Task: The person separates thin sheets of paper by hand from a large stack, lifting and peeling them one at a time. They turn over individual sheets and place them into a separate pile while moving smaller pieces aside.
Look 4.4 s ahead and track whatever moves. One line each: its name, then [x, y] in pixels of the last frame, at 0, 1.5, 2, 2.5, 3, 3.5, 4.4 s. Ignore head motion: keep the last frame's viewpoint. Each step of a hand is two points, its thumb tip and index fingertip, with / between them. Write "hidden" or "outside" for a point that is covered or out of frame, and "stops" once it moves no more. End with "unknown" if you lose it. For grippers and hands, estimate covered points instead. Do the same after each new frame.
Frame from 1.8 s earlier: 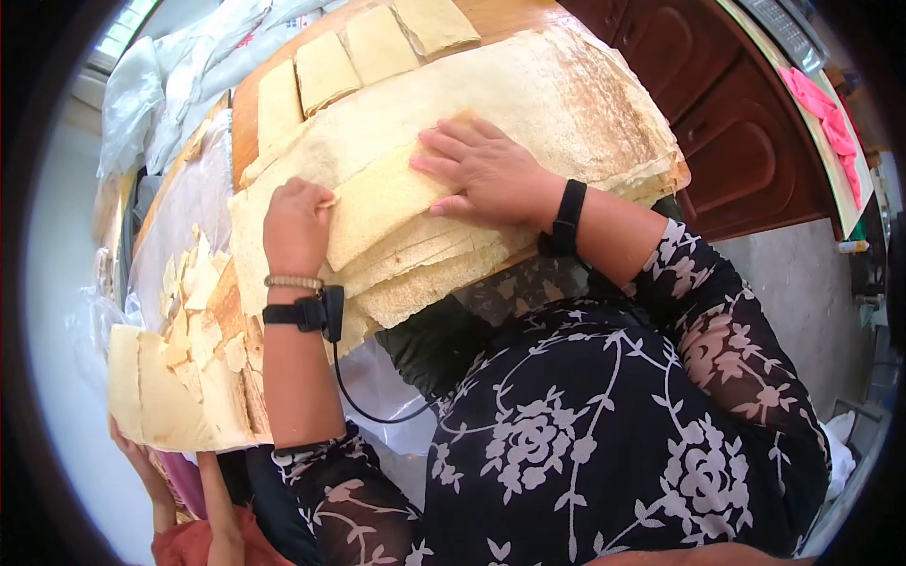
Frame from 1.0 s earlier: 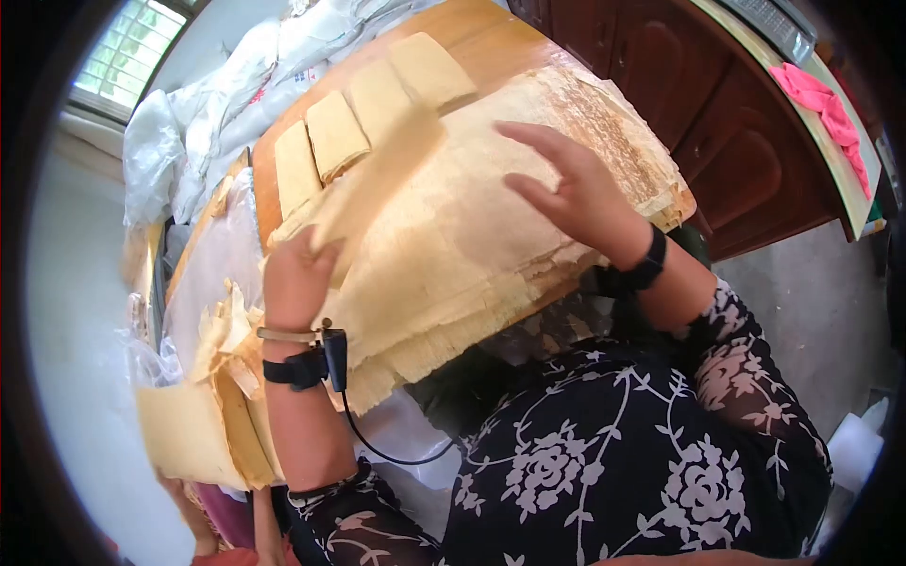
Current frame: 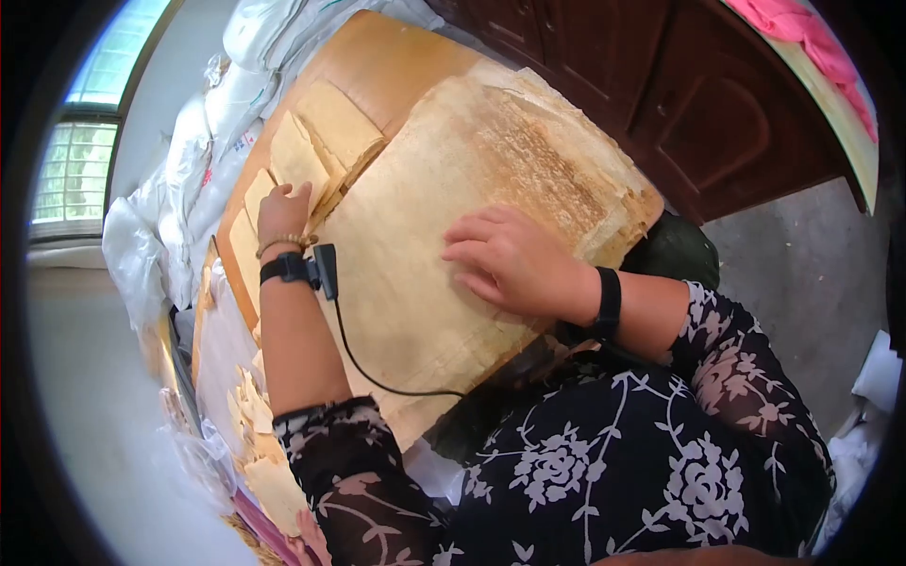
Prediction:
bunch of ragged brown-edged paper sheets: [432, 219] [381, 262] [424, 235] [413, 234] [442, 233] [397, 251] [405, 297]
left hand: [309, 187]/[284, 193] [399, 325]/[390, 316] [452, 301]/[434, 278] [424, 323]/[413, 294] [471, 318]/[468, 288] [450, 315]/[441, 297] [440, 396]/[438, 373]
right hand: [467, 275]/[451, 256] [530, 318]/[502, 282] [536, 254]/[537, 242] [635, 206]/[627, 201] [591, 262]/[576, 273] [553, 283]/[545, 297] [494, 290]/[483, 278]

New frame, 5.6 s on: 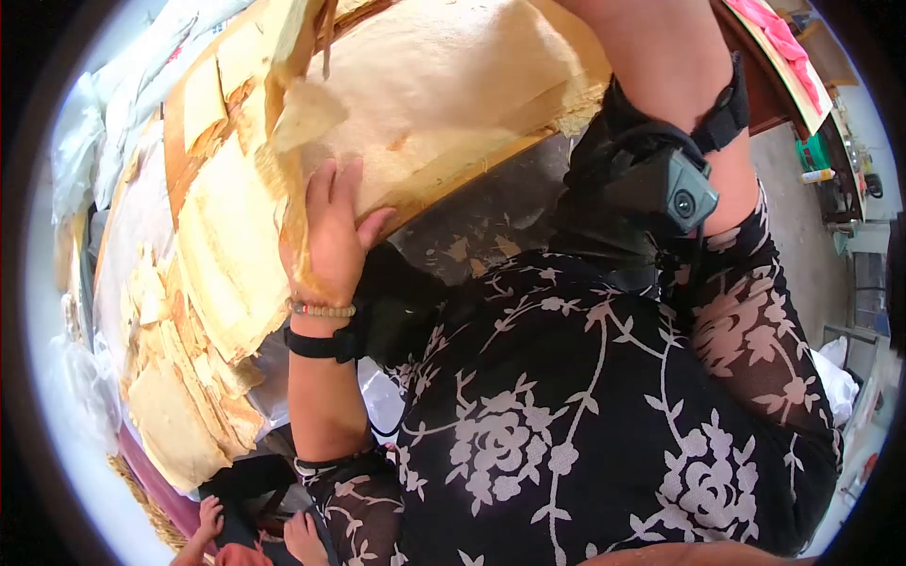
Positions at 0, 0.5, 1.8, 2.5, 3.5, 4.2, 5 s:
bunch of ragged brown-edged paper sheets: [283, 92] outside [436, 47] [426, 31] [376, 42] hidden hidden
large smooth yellow paper sheet: hidden hidden hidden hidden hidden [354, 141] [411, 79]
left hand: [377, 211]/[351, 163] [210, 202]/[236, 140] [446, 101]/[445, 82] [441, 73]/[429, 67] [474, 193]/[481, 150] [471, 158]/[462, 115] [505, 111]/[494, 100]

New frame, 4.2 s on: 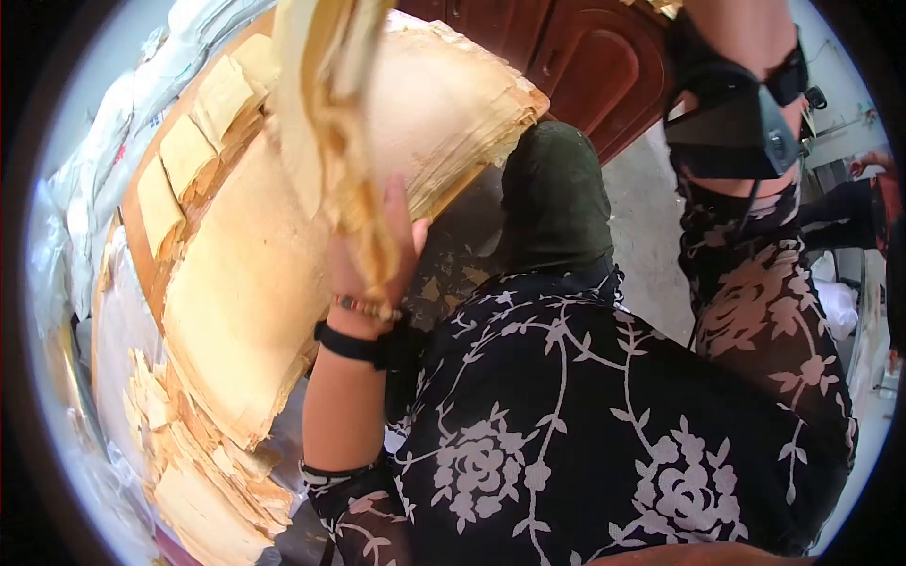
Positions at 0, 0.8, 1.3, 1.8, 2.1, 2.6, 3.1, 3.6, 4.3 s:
large smooth yellow paper sheet: [304, 226] [339, 155] [334, 134] [307, 137] [317, 170] [326, 166] [319, 135] [316, 146] [329, 155]
left hand: [413, 215]/[395, 178] [434, 161]/[421, 153] [372, 118]/[359, 118] [339, 123]/[355, 130] [392, 118]/[383, 140] [446, 138]/[419, 136] [368, 115]/[362, 130] [382, 114]/[376, 125] [413, 119]/[405, 124]

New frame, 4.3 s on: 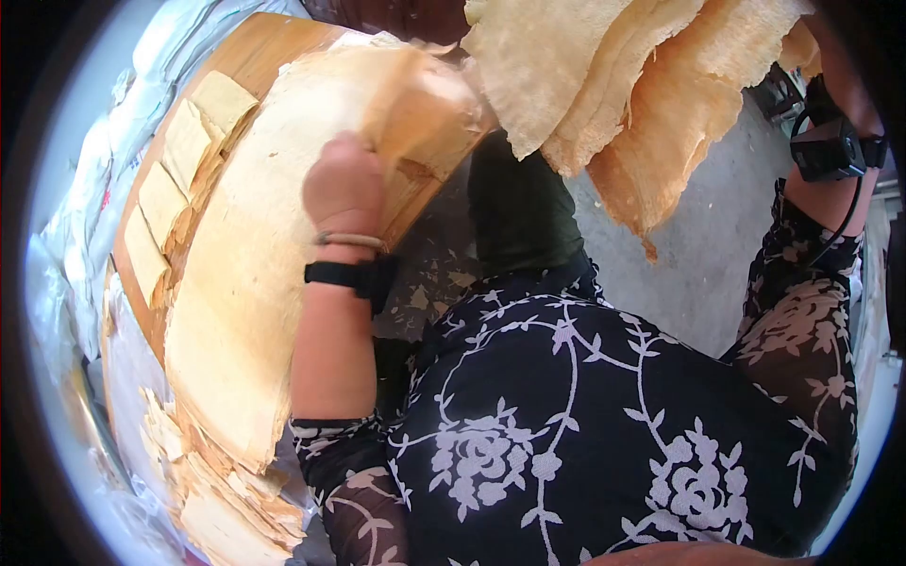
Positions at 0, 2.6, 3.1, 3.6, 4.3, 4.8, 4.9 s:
bunch of ragged brown-edged paper sheets: hidden hidden [169, 275] [157, 324] stops
large smooth yellow paper sheet: [290, 191] [293, 238] [293, 238] [272, 280] [267, 284] stops

